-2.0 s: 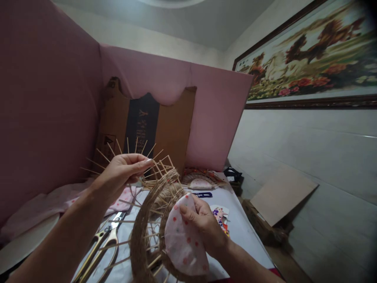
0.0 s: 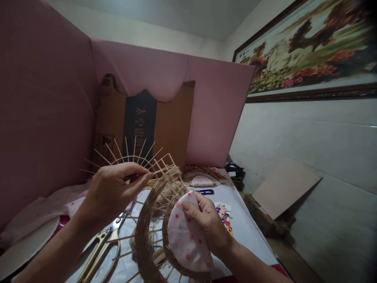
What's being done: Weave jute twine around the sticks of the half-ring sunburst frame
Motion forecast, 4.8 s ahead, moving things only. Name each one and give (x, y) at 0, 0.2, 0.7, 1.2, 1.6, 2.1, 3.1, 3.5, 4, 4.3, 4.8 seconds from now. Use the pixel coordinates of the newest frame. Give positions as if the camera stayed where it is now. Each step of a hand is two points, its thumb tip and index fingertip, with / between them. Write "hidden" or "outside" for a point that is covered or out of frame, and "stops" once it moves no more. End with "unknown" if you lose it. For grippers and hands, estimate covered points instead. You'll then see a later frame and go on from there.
jute twine strand: (154, 173) (155, 173) (158, 165) (157, 160) (157, 168) (155, 169) (168, 168) (163, 177) (152, 184) (149, 185) (152, 195)
left hand: (151, 176)/(150, 175) (150, 174)/(148, 178) (153, 166)/(151, 171) (155, 156)/(146, 159) (152, 164)/(148, 168) (152, 170)/(152, 170) (165, 168)/(163, 172) (160, 179)/(160, 182) (147, 187)/(151, 188) (146, 186)/(141, 193) (153, 200)/(148, 201)

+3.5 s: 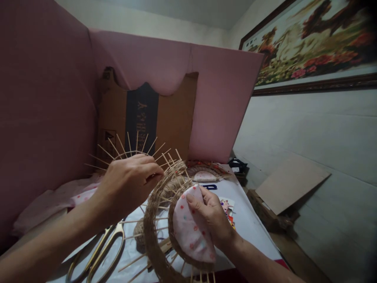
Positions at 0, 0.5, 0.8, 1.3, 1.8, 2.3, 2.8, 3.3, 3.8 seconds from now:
jute twine strand: (165, 171) (153, 179) (150, 180) (154, 190) (145, 186) (143, 186) (147, 203) (138, 208) (147, 216)
left hand: (162, 174)/(162, 177) (149, 182)/(152, 183) (148, 181)/(143, 187) (155, 194)/(150, 196) (139, 194)/(145, 191) (135, 196)/(142, 190) (137, 215)/(146, 208) (124, 216)/(131, 212) (144, 220)/(150, 218)
right hand: (187, 194)/(191, 201) (190, 194)/(193, 200) (190, 195)/(193, 200) (190, 195)/(193, 200) (191, 192)/(194, 198) (191, 192)/(193, 197) (193, 192)/(194, 197) (194, 192)/(196, 196) (196, 191)/(197, 194)

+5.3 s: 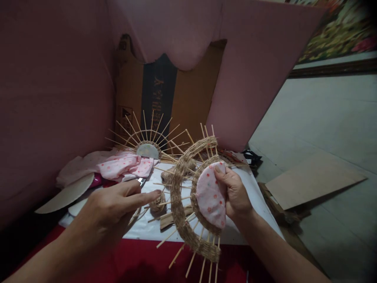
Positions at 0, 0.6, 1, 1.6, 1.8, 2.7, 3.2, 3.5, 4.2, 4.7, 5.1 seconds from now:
half-ring sunburst frame with pink dotted fabric center: (197, 193) (199, 194) (199, 193) (198, 193) (200, 191) (202, 193) (200, 188) (200, 187) (204, 188) (203, 189) (204, 184)
jute twine strand: (162, 192) (166, 191) (158, 192) (171, 198) (167, 200) (176, 203) (177, 211) (177, 212) (182, 214) (179, 213) (179, 227)
left hand: (141, 201)/(163, 197) (158, 200)/(168, 195) (147, 205)/(161, 198) (158, 216)/(174, 205) (154, 218)/(169, 206) (164, 217)/(180, 211) (167, 226)/(182, 215) (169, 227)/(180, 215) (166, 230)/(185, 220) (173, 218)/(182, 214) (169, 241)/(180, 245)
right hand: (214, 167)/(215, 171) (217, 166)/(217, 169) (217, 165)/(219, 170) (217, 166)/(219, 170) (218, 165)/(220, 168) (219, 165)/(220, 166) (222, 164)/(223, 166) (222, 165)/(223, 167) (222, 166)/(221, 165) (221, 165)/(221, 165) (226, 164)/(225, 163)

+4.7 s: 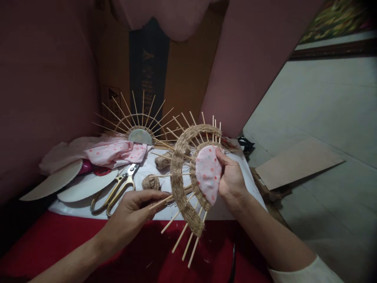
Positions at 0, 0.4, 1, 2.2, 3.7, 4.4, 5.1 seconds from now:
half-ring sunburst frame with pink dotted fabric center: (196, 173) (197, 168) (197, 166) (198, 168) (200, 161) stops
jute twine strand: (171, 196) (172, 208) (182, 211) (179, 211) (190, 218) (194, 208) (183, 198)
left hand: (165, 200)/(174, 196) (162, 221)/(172, 224) (178, 221)/(185, 218) (168, 221)/(181, 218) (183, 234)/(192, 231) (183, 222)/(195, 216) (180, 204)/(179, 212)
right hand: (215, 149)/(214, 149) (219, 148)/(218, 147) (221, 147)/(224, 149) (221, 147)/(216, 148) (227, 144)/(226, 145) (230, 146)/(223, 147) unknown

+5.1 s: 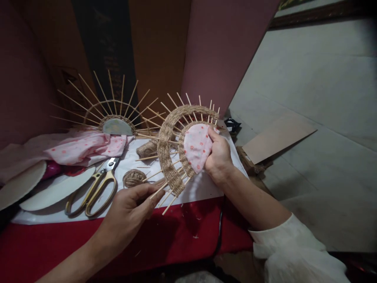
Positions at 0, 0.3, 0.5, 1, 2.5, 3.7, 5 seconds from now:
half-ring sunburst frame with pink dotted fabric center: (185, 145) (185, 146) (185, 144) (182, 147) (182, 152) (182, 149) (179, 151)
jute twine strand: (165, 187) (160, 196) (159, 199) (166, 198) (161, 188) (156, 193) (166, 191)
left hand: (161, 194)/(162, 201) (159, 194)/(158, 207) (156, 199)/(157, 208) (156, 211)/(165, 202) (149, 202)/(161, 193) (149, 202)/(155, 194) (161, 200)/(166, 197)

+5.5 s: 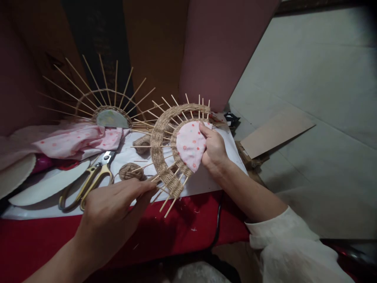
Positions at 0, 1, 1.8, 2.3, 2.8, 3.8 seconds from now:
jute twine strand: (158, 186) (160, 186) (154, 194) (155, 193) (151, 198) (152, 169)
left hand: (151, 190)/(155, 190) (156, 192)/(159, 187) (145, 202)/(147, 195) (147, 200)/(152, 197) (144, 206)/(148, 202) (172, 184)/(172, 166)
right hand: (199, 123)/(200, 125) (196, 125)/(192, 126) (200, 124)/(199, 124) unknown

